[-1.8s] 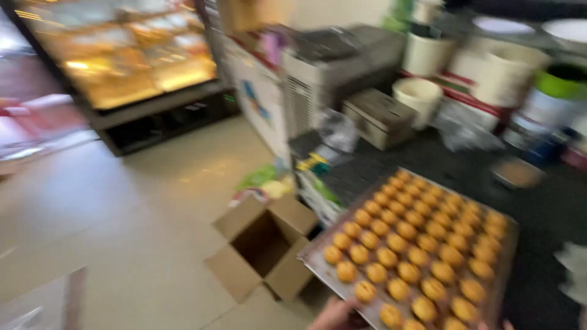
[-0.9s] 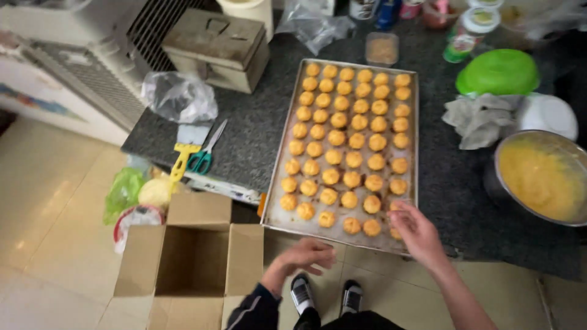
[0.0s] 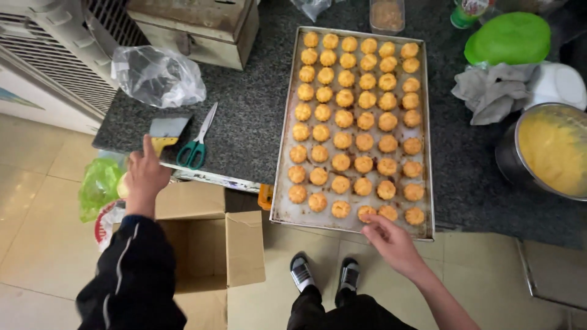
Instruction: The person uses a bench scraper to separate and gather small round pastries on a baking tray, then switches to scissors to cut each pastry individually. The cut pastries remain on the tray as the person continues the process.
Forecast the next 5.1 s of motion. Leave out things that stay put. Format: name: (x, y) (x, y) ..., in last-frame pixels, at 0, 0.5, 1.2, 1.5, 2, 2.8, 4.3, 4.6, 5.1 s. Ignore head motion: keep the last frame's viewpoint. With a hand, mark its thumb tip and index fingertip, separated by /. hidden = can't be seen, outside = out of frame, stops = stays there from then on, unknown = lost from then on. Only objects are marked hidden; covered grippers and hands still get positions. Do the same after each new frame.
yellow-handled bench scraper: (166, 136) (262, 220) (308, 221) (308, 211) (305, 199) (242, 213) (309, 164) (309, 157) (311, 150)
small round golden pastry: (298, 154) (298, 154) (298, 154) (298, 154) (298, 154) (298, 154) (298, 144) (299, 139) (302, 135)
small round golden pastry: (319, 154) (319, 154) (319, 154) (319, 154) (319, 154) (319, 154) (321, 146) (321, 140) (321, 132)
small round golden pastry: (297, 193) (297, 193) (293, 188) (293, 185) (296, 179) hidden hidden hidden hidden
small round golden pastry: (317, 202) (317, 202) (313, 192) (313, 185) (314, 184) hidden hidden hidden hidden
left hand: (159, 168)/(144, 134) (255, 263)/(250, 248) (306, 246)/(303, 227) (308, 232)/(305, 216) (303, 219)/(301, 205) (236, 243)/(234, 224) (312, 180)/(307, 172) (313, 174)/(312, 167) (311, 163)/(311, 163)
right hand: (365, 230)/(360, 218) (340, 238)/(340, 223) (339, 246)/(339, 230) (338, 248)/(339, 231) (337, 239)/(338, 229) (292, 199)/(288, 182) (328, 186)/(333, 187) (334, 179)/(338, 180) (321, 181)/(325, 181)

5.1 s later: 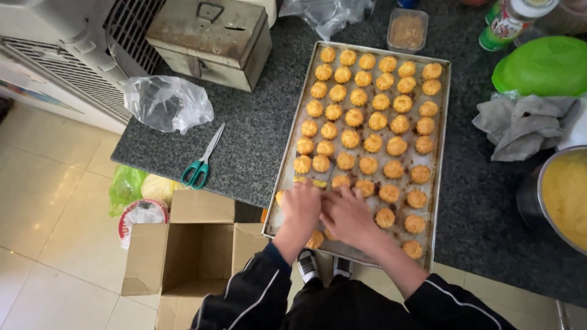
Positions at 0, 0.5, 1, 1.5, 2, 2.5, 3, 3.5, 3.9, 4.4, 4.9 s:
yellow-handled bench scraper: (311, 180) (295, 186) (274, 193) (274, 185) (215, 174) (245, 171) (303, 162) (312, 154) (312, 148) (312, 133) (281, 145)
small round golden pastry: (329, 130) (329, 130) (329, 130) (329, 130) (329, 130) (329, 130) (329, 130) (329, 130) (327, 133) (331, 124) (317, 142)
left hand: (309, 194)/(310, 193) (303, 208)/(309, 216) (263, 207)/(268, 209) (260, 206)/(262, 196) (208, 199)/(210, 196) (243, 198)/(236, 182) (295, 180)/(296, 177) (310, 169)/(308, 165) (310, 163)/(307, 154) (307, 147)/(306, 141) (267, 157)/(270, 156)
right hand: (316, 214)/(322, 213) (321, 158)/(314, 143) (301, 160)/(302, 147) (299, 183)/(300, 157) (279, 123)/(282, 127) (319, 126)/(320, 123) (312, 194)/(312, 187) (319, 198)/(321, 185) (314, 199)/(324, 192) (313, 190)/(322, 188) (316, 114)/(320, 102)

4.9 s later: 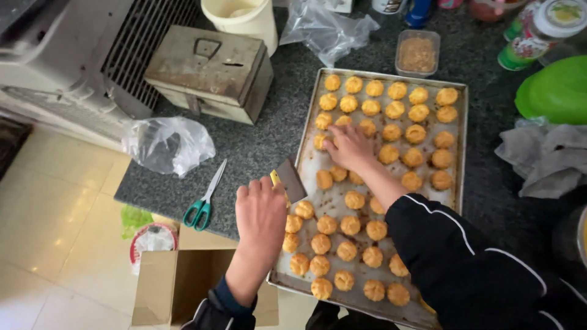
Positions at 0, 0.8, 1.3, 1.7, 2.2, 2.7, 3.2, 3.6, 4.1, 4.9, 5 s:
yellow-handled bench scraper: (286, 183) (322, 151) (330, 143) (331, 129) (336, 104) (325, 138) (307, 197) outside (357, 327) (352, 298) (354, 285)
small round golden pastry: (328, 102) (328, 102) (328, 102) (328, 102) (324, 81) (331, 97) stops
small round golden pastry: (324, 121) (324, 121) (324, 121) (323, 112) (318, 94) (320, 105) stops
small round golden pastry: (349, 104) (349, 104) (349, 104) (349, 104) (348, 81) (350, 98) stops
small round golden pastry: (344, 122) (344, 122) (344, 122) (344, 114) (343, 96) (335, 117) stops
left hand: (272, 197)/(275, 195) (314, 166)/(314, 158) (329, 157)/(329, 159) (333, 143)/(331, 142) (334, 116)/(329, 110) (317, 138)/(320, 145) (294, 234)/(292, 208) outside outside (350, 323)/(346, 302) (353, 306)/(351, 296)
right hand: (324, 142)/(329, 127) (321, 187)/(324, 173) (324, 198)/(319, 172) (325, 192)/(322, 172) (324, 191)/(325, 177) (319, 183)/(324, 171) (390, 206)/(393, 196) (403, 255)/(404, 241) (399, 292)/(404, 269) (395, 308)/(413, 275) (394, 308)/(411, 273)

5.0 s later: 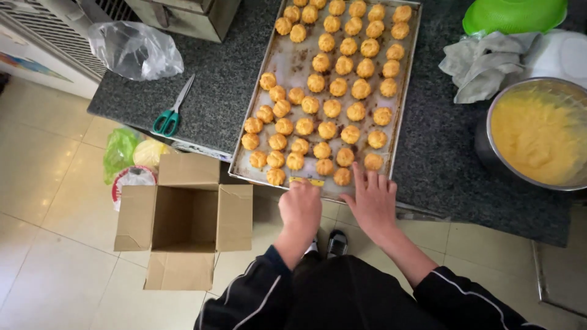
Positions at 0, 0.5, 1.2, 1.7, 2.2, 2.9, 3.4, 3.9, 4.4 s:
yellow-handled bench scraper: (307, 179) (306, 177) (289, 182) (285, 148) (310, 157) (314, 138) (318, 128) (303, 135) (267, 136)
left hand: (305, 195)/(305, 189) (307, 194)/(310, 194) (281, 196)/(285, 208) (268, 174)/(271, 161) (305, 178)/(305, 177) (315, 157)/(318, 159) (317, 144)/(317, 138) (303, 148)/(307, 152) (251, 157)/(252, 155)
right hand: (341, 198)/(356, 164) (341, 196)/(354, 161) (298, 151)/(305, 133) (303, 168)/(312, 161) (390, 166)/(401, 147) (390, 169)/(399, 145) (390, 170)/(399, 145) (373, 129)/(383, 118) (308, 108)/(314, 101)

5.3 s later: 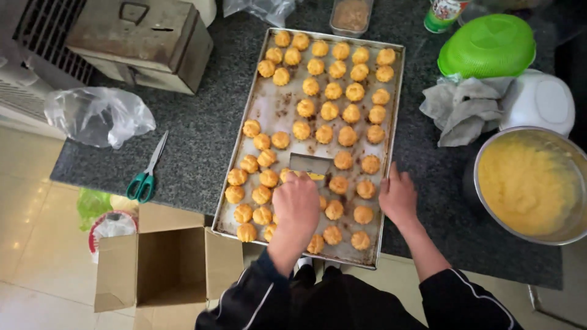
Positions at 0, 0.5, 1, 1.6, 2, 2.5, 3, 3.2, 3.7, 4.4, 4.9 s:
yellow-handled bench scraper: (308, 169) (308, 165) (313, 147) (316, 132) (290, 156) (232, 148) (306, 115) (314, 118) (319, 110) (324, 90) (328, 80)
left hand: (304, 189)/(304, 189) (309, 188)/(306, 185) (315, 162)/(316, 164) (317, 146)/(319, 149) (274, 166)/(275, 169) (223, 176)/(215, 153) (296, 135)/(296, 124) (308, 132)/(308, 134) (320, 129)/(323, 134) (324, 106)/(326, 110) (331, 93)/(333, 95)
right hand: (384, 181)/(392, 165) (384, 183)/(393, 166) (385, 184)/(394, 167) (386, 186)/(394, 167) (344, 128)/(352, 112) (295, 117)/(298, 118) (396, 137)/(409, 127) (392, 153)/(397, 138) (387, 156)/(395, 135) stops

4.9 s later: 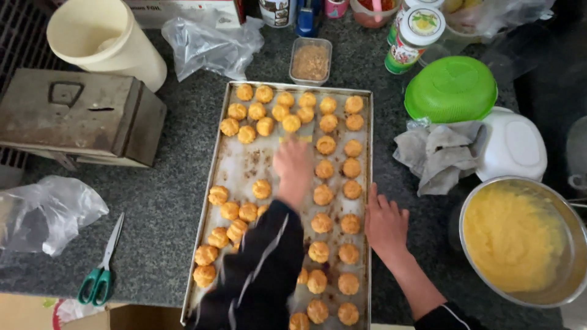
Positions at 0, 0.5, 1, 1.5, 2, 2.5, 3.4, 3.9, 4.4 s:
yellow-handled bench scraper: (295, 137) (294, 121) (276, 169) (288, 301) outside outside outside (332, 313) outside
left hand: (300, 151)/(302, 152) (293, 133)/(294, 135) (250, 166)/(253, 171) outside/(268, 311) outside outside outside outside/(327, 319) outside
right hand: (369, 208)/(373, 184) (368, 208)/(374, 183) (368, 210)/(371, 189) (365, 289)/(371, 256) (348, 325)/(339, 310) (299, 319)/(287, 302) (364, 296)/(367, 263) (368, 295)/(370, 264) (317, 291)/(315, 263)

